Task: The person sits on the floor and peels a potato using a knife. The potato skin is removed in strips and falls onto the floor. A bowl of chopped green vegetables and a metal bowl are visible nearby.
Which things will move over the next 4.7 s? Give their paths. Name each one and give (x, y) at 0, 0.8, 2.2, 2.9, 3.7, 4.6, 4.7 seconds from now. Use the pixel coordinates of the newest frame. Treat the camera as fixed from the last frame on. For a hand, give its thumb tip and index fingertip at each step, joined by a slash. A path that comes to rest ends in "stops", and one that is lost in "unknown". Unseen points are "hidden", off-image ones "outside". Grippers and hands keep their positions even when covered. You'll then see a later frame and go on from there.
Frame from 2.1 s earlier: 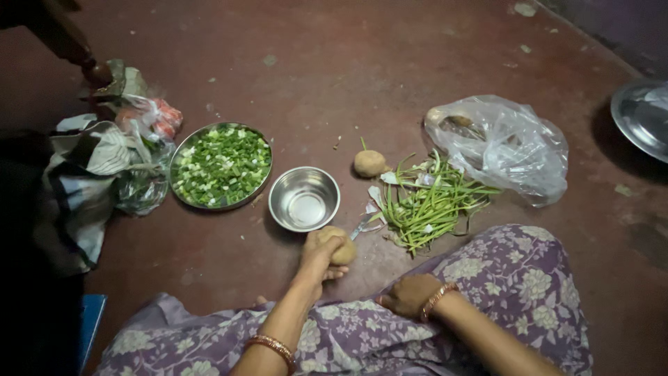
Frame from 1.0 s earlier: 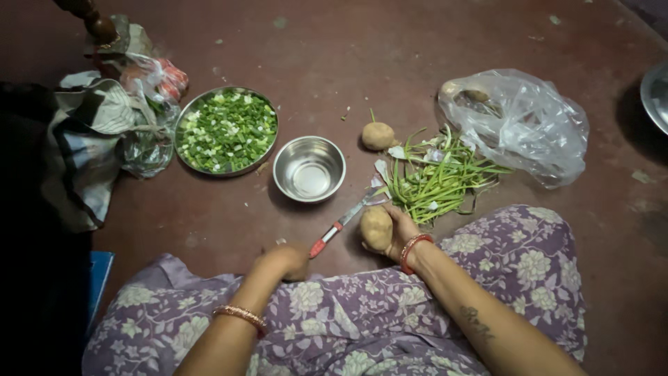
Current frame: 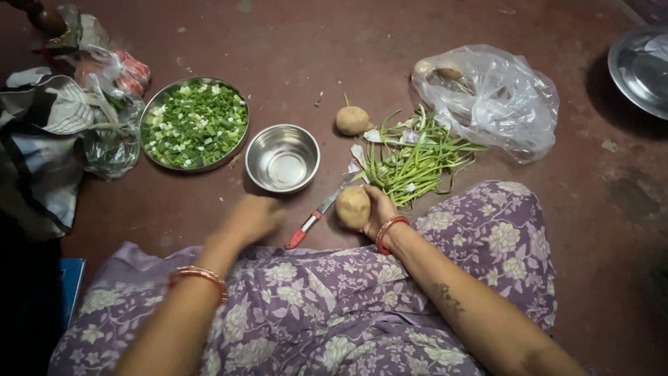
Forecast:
large oval potato: (353, 207) (364, 192) (366, 194) (392, 198) (375, 199) (369, 204) (369, 205)
red-handled knife: (317, 213) (324, 193) (315, 158) (351, 177) (349, 168) (347, 170) (346, 173)
left hand: (279, 215)/(274, 213) (323, 208)/(323, 198) (324, 192)/(314, 179) (335, 203)/(333, 190) (340, 194)/(335, 192) (358, 195)/(343, 201) (360, 197)/(345, 203)
right hand: (367, 185)/(347, 188) (383, 171)/(363, 173) (382, 170)/(361, 176) (402, 169)/(387, 181) (383, 171)/(367, 184) (370, 175)/(356, 188) (367, 178)/(357, 190)

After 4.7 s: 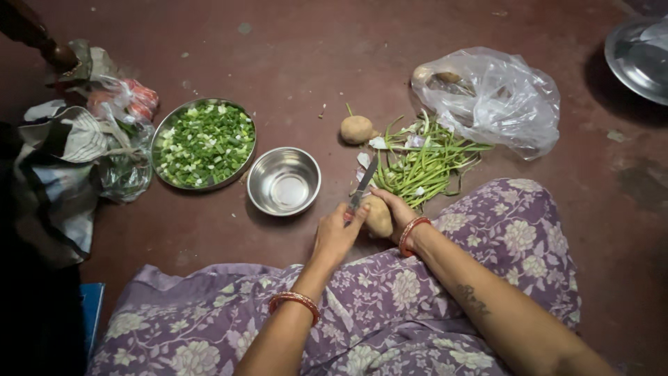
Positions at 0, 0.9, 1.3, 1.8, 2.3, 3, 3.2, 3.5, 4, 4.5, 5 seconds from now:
red-handled knife: (356, 196) (362, 207) (364, 208) (367, 214) (367, 210) (369, 211) (372, 213) (371, 214) (348, 205) (354, 203) (356, 206)
left hand: (368, 208)/(353, 215) (379, 222)/(358, 227) (378, 220)/(357, 229) (378, 222)/(356, 234) (387, 235)/(364, 226) (383, 228)/(367, 225) (383, 227)/(366, 228) (379, 224)/(362, 222) (363, 220)/(343, 223) (372, 233)/(348, 215) (371, 229)/(353, 213)
right hand: (373, 188)/(363, 201) (376, 191)/(366, 204) (383, 188)/(374, 198) (383, 188)/(376, 198) (378, 190)/(373, 199) (377, 189)/(374, 199) (376, 189)/(372, 200) (377, 184)/(371, 203) (369, 190)/(357, 201) (367, 197)/(358, 207) (370, 197)/(360, 206)

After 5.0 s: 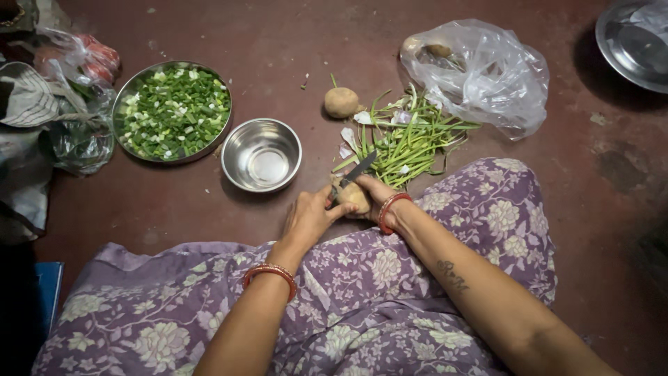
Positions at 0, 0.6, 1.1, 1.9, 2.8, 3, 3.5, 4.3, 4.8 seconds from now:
large oval potato: (353, 197) (354, 195) (353, 194) (350, 184) stops
left hand: (354, 209)/(336, 193) (356, 202)/(328, 192) (354, 202)/(338, 196) (359, 206)/(335, 201) (355, 202)/(334, 195) (353, 195)/(337, 190) (354, 195)/(325, 184) (350, 193)/(329, 194) (352, 197)/(325, 187)
right hand: (354, 177)/(342, 186) (355, 173)/(344, 184) (354, 168)/(345, 183) (363, 164)/(348, 173) (359, 170)/(343, 173) (357, 175)/(342, 178) (356, 166)/(346, 168) (357, 168)/(349, 170) (359, 173)/(350, 179)

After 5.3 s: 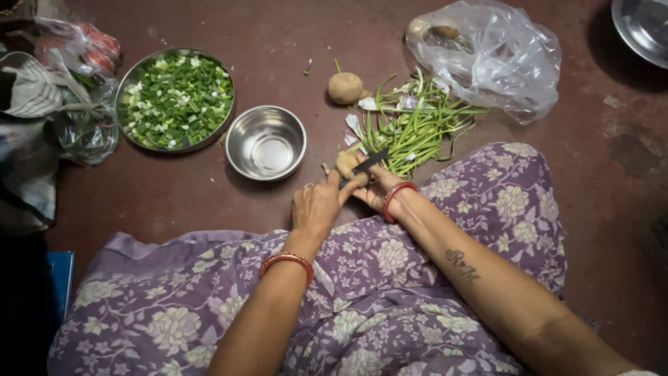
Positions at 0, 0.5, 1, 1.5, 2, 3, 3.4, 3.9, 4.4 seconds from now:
large oval potato: (352, 168) (351, 171) (356, 172) (357, 173) (364, 169) (361, 183) (362, 184) (363, 180) (363, 178)
red-handled knife: (350, 174) (349, 175) (346, 165) (345, 170) (323, 165) (346, 166) stops
left hand: (356, 184)/(334, 184) (356, 187)/(333, 185) (345, 168)/(341, 195) (341, 177)/(332, 179) (317, 183)/(321, 161) (367, 185)/(343, 173) (370, 190)/(338, 175) (367, 183)/(347, 187) (366, 181)/(335, 175)
right hand: (363, 156)/(356, 161) (361, 160)/(353, 166) (367, 155)/(356, 160) (369, 153)/(353, 155) (378, 145)/(362, 150) (361, 157)/(349, 167) (361, 155)/(347, 165) (366, 155)/(356, 164) (367, 152)/(354, 161)

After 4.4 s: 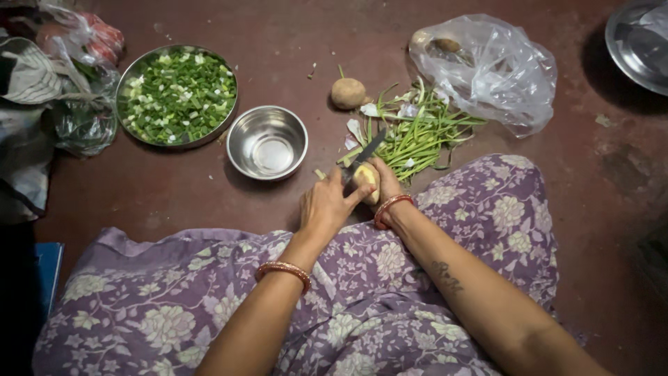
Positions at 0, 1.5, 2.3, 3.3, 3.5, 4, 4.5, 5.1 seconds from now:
red-handled knife: (351, 170) (352, 187) (344, 176) (347, 176) (347, 176) (354, 179) (360, 184) (364, 189)
left hand: (371, 187)/(339, 180) (370, 210)/(347, 186) (362, 206)/(335, 174) (369, 204)/(341, 189) (368, 205)/(341, 187) (370, 200)/(347, 187) (370, 197)/(350, 188) (370, 199)/(353, 186)
right hand: (371, 157)/(358, 166) (358, 168)/(347, 184) (355, 169)/(346, 180) (356, 164)/(347, 175) (360, 163)/(350, 175) (362, 159)/(355, 173) stops

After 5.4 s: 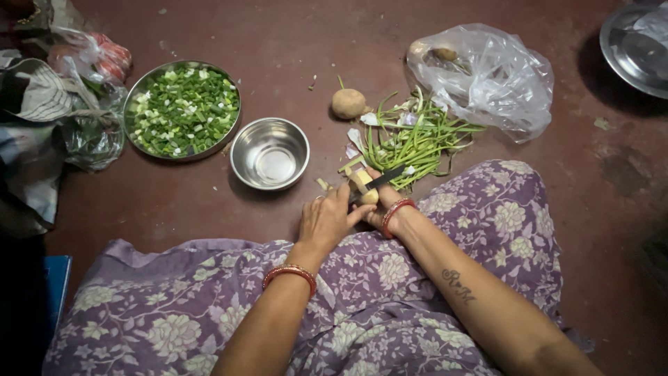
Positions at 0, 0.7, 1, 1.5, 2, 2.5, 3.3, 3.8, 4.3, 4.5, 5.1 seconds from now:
red-handled knife: (361, 190) (367, 197) (361, 188) (362, 192) (359, 189) (364, 198) (327, 178) (346, 176) (333, 178) (340, 178) (343, 185)
left hand: (370, 206)/(344, 193) (371, 206)/(354, 191) (371, 206)/(344, 193) (371, 205)/(347, 187) (371, 202)/(345, 187) (373, 202)/(352, 190) (339, 190)/(324, 193) (343, 178)/(337, 191) (338, 182)/(333, 182) (355, 185)/(339, 193) (363, 195)/(345, 201)

